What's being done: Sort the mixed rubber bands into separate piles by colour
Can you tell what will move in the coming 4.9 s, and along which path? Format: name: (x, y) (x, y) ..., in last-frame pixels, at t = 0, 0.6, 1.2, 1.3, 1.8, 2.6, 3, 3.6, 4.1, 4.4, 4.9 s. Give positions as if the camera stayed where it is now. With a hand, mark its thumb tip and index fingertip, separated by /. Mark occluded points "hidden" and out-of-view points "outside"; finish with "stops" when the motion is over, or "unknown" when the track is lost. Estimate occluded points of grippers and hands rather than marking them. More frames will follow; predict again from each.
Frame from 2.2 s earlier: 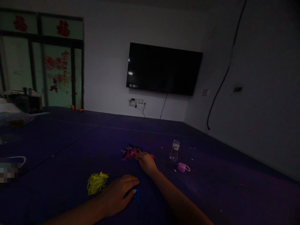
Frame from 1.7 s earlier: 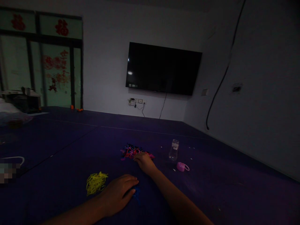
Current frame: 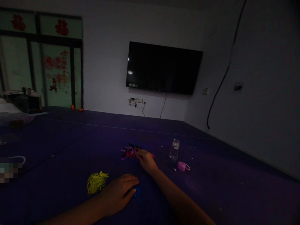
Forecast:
blue rubber band: hidden hidden hidden hidden hidden (135, 155) (133, 173) (133, 177) hidden hidden hidden
left hand: (134, 192)/(142, 185) (134, 191)/(143, 185) (134, 191)/(143, 185) (134, 191)/(143, 185) (134, 191)/(142, 185) (133, 188)/(142, 182) (130, 177)/(132, 173) (130, 178)/(134, 180) (134, 185)/(139, 176) (136, 193)/(142, 183) (138, 194)/(143, 185)
right hand: (138, 156)/(133, 157) (138, 159)/(134, 162) (136, 159)/(131, 160) (136, 160)/(131, 160) (136, 161)/(132, 162) (135, 155)/(134, 154) (135, 173)/(132, 170) (132, 168)/(133, 175) (138, 148)/(136, 158) (142, 149)/(140, 152) (140, 155)/(140, 151)

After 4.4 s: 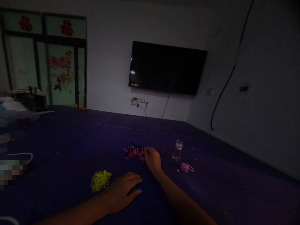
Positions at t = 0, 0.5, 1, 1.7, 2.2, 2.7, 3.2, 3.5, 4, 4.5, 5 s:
left hand: (139, 193)/(145, 182) (141, 194)/(146, 185) (141, 194)/(145, 184) (141, 192)/(144, 182) (130, 158)/(133, 154) (126, 145)/(125, 146) (126, 144)/(128, 145) (122, 142)/(124, 141) (126, 148)/(129, 148) (129, 152)/(132, 152) (126, 150)/(128, 151)
right hand: (145, 149)/(143, 152) (143, 154)/(142, 151) (143, 155)/(143, 153) (144, 155)/(143, 153) (145, 155)/(142, 152) (143, 155)/(138, 149) (144, 153)/(141, 152) (145, 153)/(141, 151) (147, 155)/(142, 152) (146, 156)/(142, 155) (142, 153)/(139, 147)

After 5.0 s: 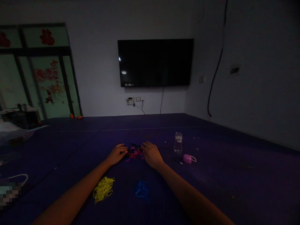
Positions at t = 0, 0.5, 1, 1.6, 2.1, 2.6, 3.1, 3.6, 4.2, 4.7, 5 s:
left hand: (128, 151)/(130, 153) (125, 150)/(127, 149) (125, 150)/(127, 149) (125, 148)/(126, 149) (122, 147)/(122, 146) (119, 146)/(118, 142) (120, 146)/(120, 146) (125, 148)/(126, 149) (124, 150)/(126, 151) (121, 145)/(123, 147) (123, 146)/(124, 148)
right hand: (144, 152)/(140, 147) (135, 162)/(132, 153) (135, 159)/(133, 152) (135, 160)/(134, 151) (134, 162)/(135, 154) (135, 162)/(137, 151) (137, 165)/(134, 153) (134, 163)/(133, 153) (137, 158)/(136, 157) (138, 156)/(137, 151) (140, 154)/(140, 152)

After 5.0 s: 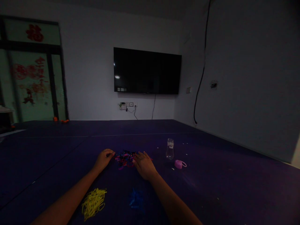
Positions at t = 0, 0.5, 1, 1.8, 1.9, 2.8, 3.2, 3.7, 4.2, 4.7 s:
left hand: (114, 153)/(115, 156) (117, 156)/(119, 159) (116, 154)/(117, 157) (120, 165)/(120, 164) (120, 165)/(120, 165) (120, 164)/(119, 164) (120, 164)/(119, 164) (118, 165)/(117, 164) (118, 166)/(117, 166) (119, 163)/(119, 164)
right hand: (133, 161)/(132, 159) (134, 161)/(132, 159) (132, 164)/(129, 162) (131, 172)/(123, 167) (130, 171)/(123, 165) (128, 172)/(122, 170) (128, 172)/(124, 171) (127, 173)/(122, 169) (128, 172)/(124, 171) (125, 173)/(121, 168)

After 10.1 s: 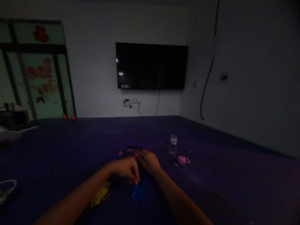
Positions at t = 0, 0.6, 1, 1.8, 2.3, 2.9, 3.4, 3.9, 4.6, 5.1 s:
small bunch of blue and pink rubber bands: hidden hidden hidden hidden hidden hidden (120, 153) (118, 153) (131, 165) (134, 180)
left hand: (139, 187)/(140, 184) (138, 170)/(140, 169) (122, 153)/(122, 154) (120, 155)/(122, 156) (121, 155)/(123, 157) (118, 156)/(125, 157) (118, 152)/(123, 152) (119, 152)/(119, 152) (132, 163)/(131, 163) (137, 180)/(137, 179)

